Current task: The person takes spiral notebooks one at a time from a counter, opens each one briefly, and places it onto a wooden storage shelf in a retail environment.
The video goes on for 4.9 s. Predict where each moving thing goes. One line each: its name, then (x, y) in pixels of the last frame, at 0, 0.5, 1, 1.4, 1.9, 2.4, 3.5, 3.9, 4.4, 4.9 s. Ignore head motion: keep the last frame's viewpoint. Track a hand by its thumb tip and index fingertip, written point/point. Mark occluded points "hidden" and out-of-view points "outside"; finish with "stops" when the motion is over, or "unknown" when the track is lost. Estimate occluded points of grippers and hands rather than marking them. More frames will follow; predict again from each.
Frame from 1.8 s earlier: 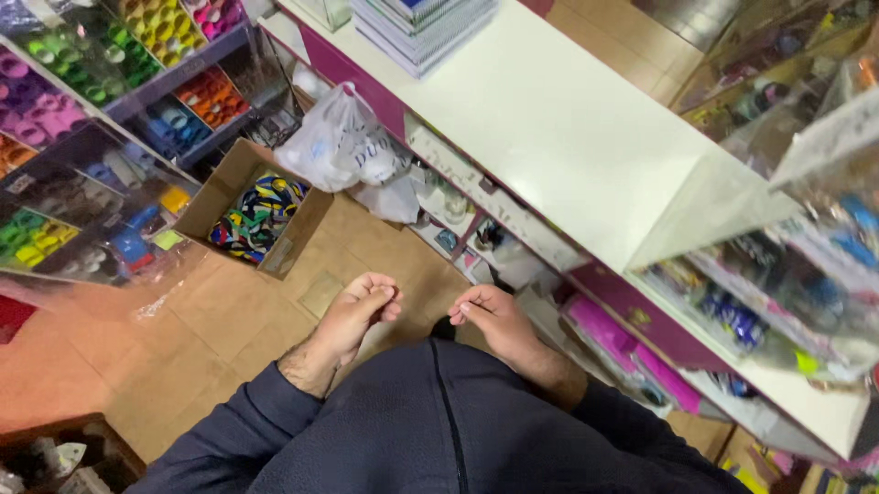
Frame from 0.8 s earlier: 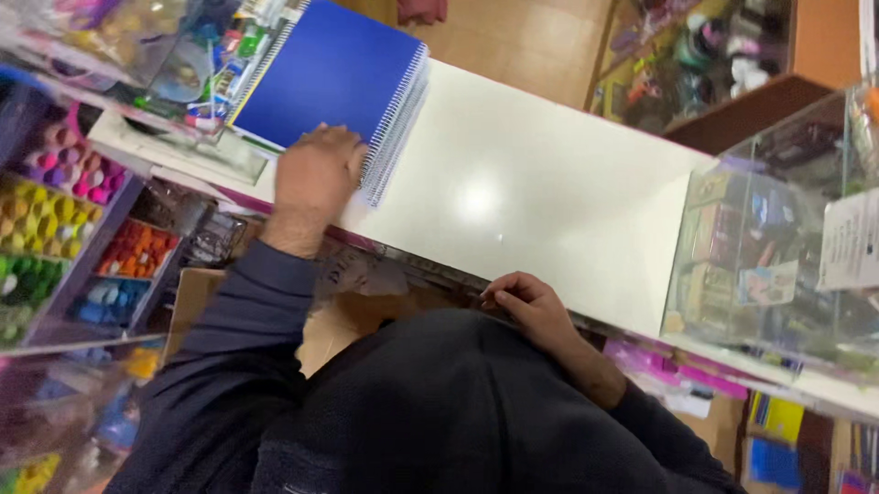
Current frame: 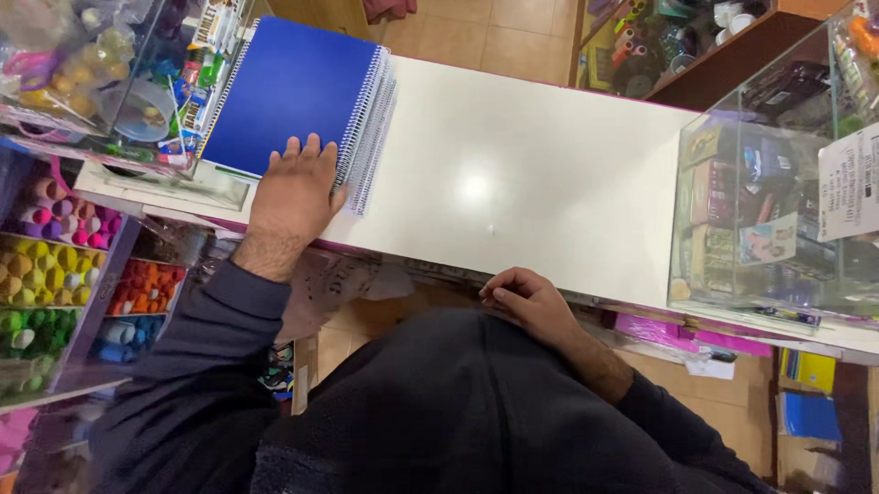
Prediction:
blue spiral notebook: (293, 99) (239, 25) (373, 74) (498, 202) (513, 221) (471, 219) (504, 252) (548, 326) outside outside
left hand: (345, 187)/(330, 146) (240, 107)/(225, 51) (315, 134)/(278, 89) (453, 241)/(435, 218) (478, 296)/(465, 246) (479, 273)/(445, 252) (471, 283)/(463, 272) (502, 321)/(516, 314) (820, 473)/(825, 468) outside
right hand: (495, 291)/(487, 285) (519, 293)/(511, 294) (542, 273)/(532, 248) (543, 258)/(551, 244) (560, 268)/(565, 252) (501, 304)/(469, 273) (549, 292)/(547, 288) (562, 408)/(588, 381) outside outside

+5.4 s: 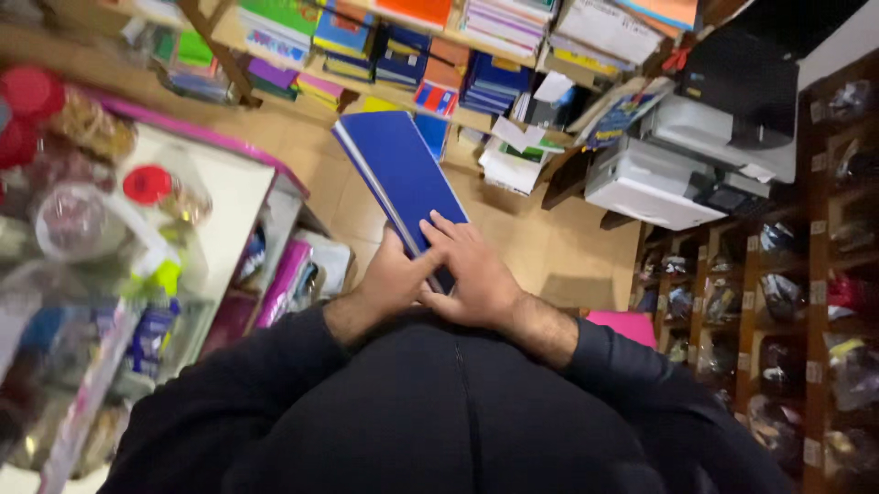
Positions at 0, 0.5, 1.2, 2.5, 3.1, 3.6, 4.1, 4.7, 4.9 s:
blue spiral notebook: (402, 185) (457, 103) outside (418, 8) outside outside outside hidden hidden
left hand: (441, 244)/(419, 216) (408, 124)/(410, 104) (367, 46)/(357, 36) (399, 31)/(397, 50) outside (305, 38)/(310, 35) (292, 370)/(282, 367) outside outside
right hand: (419, 288)/(420, 230) (504, 127)/(502, 110) (474, 55)/(464, 43) (458, 24)/(449, 18) (409, 87)/(433, 84) (475, 226)/(488, 198) (476, 476)/(474, 477) outside outside

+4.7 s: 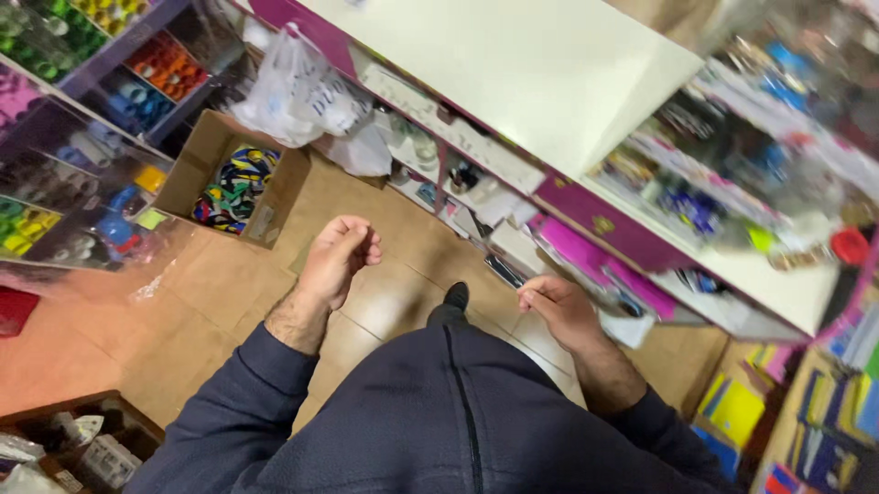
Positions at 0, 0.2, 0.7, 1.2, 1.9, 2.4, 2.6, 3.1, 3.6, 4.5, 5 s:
yellow spiral notebook: hidden hidden outside outside outside outside outside (480, 54) (483, 34) (437, 38) (457, 55)
left hand: (364, 229)/(366, 225) (352, 177)/(353, 173) (293, 2)/outside outside outside outside (418, 43)/(419, 15) (436, 108)/(430, 95) (431, 89)/(430, 52) (395, 109)/(391, 104) (388, 108)/(405, 85)
right hand: (527, 292)/(519, 290) (506, 220)/(500, 225) (452, 78)/(446, 75) outside outside outside (471, 76)/(504, 63) (487, 114)/(503, 112) (497, 87)/(496, 94) (506, 122)/(511, 131) (482, 113)/(490, 111)

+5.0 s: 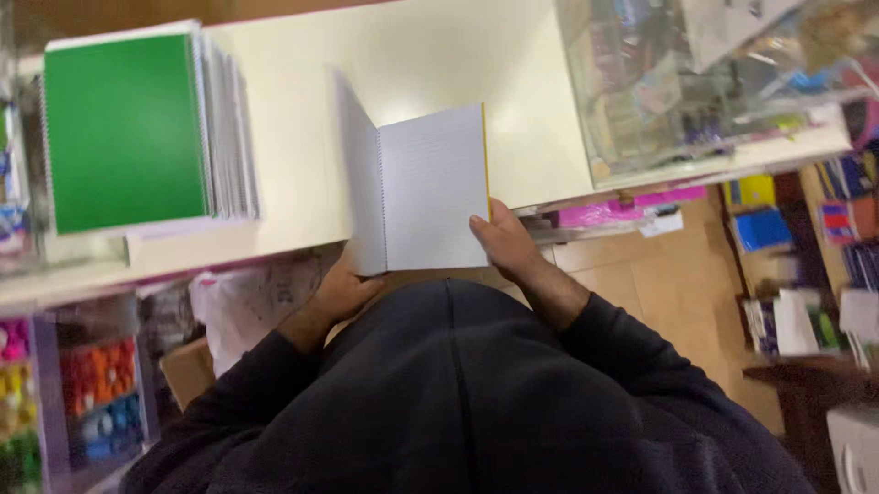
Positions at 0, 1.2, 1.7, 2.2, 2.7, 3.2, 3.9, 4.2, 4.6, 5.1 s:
yellow spiral notebook: (412, 189) (790, 409) outside outside outside outside outside outside outside outside
left hand: (384, 276)/(370, 237) (785, 313)/(812, 293) (812, 336)/(823, 318) outside outside outside outside outside outside outside
right hand: (476, 215)/(471, 197) (739, 449)/(767, 423) (872, 420)/outside outside outside outside outside outside outside outside

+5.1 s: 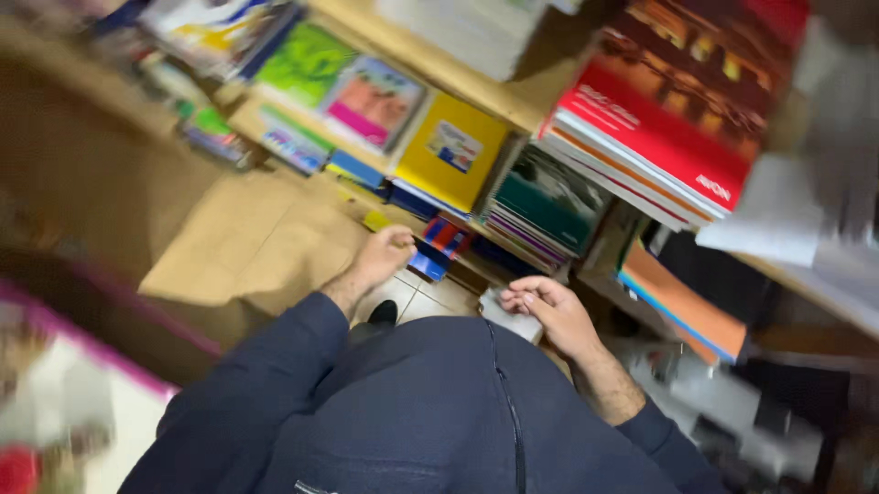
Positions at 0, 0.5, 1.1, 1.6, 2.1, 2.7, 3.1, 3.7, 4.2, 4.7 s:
left hand: (413, 250)/(408, 231) (360, 452)/(355, 432) outside outside outside outside outside unknown
right hand: (525, 296)/(513, 283) (468, 380)/(454, 382) outside outside outside outside outside outside outside outside

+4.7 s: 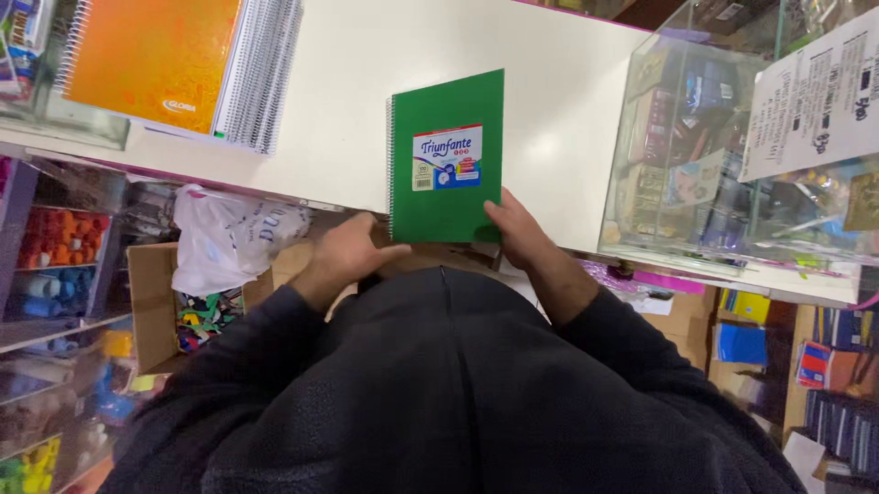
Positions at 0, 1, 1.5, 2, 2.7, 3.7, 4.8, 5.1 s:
green spiral notebook: (445, 158) (386, 163) (426, 189) (447, 227) outside outside outside outside
left hand: (417, 250)/(378, 230) (369, 231)/(366, 241) (354, 244)/(374, 204) (370, 249)/(363, 189) (617, 452)/(633, 446) outside outside outside
right hand: (481, 203)/(472, 183) (509, 219)/(506, 209) (515, 250)/(496, 238) (464, 272)/(466, 273) outside outside/(805, 491) outside outside

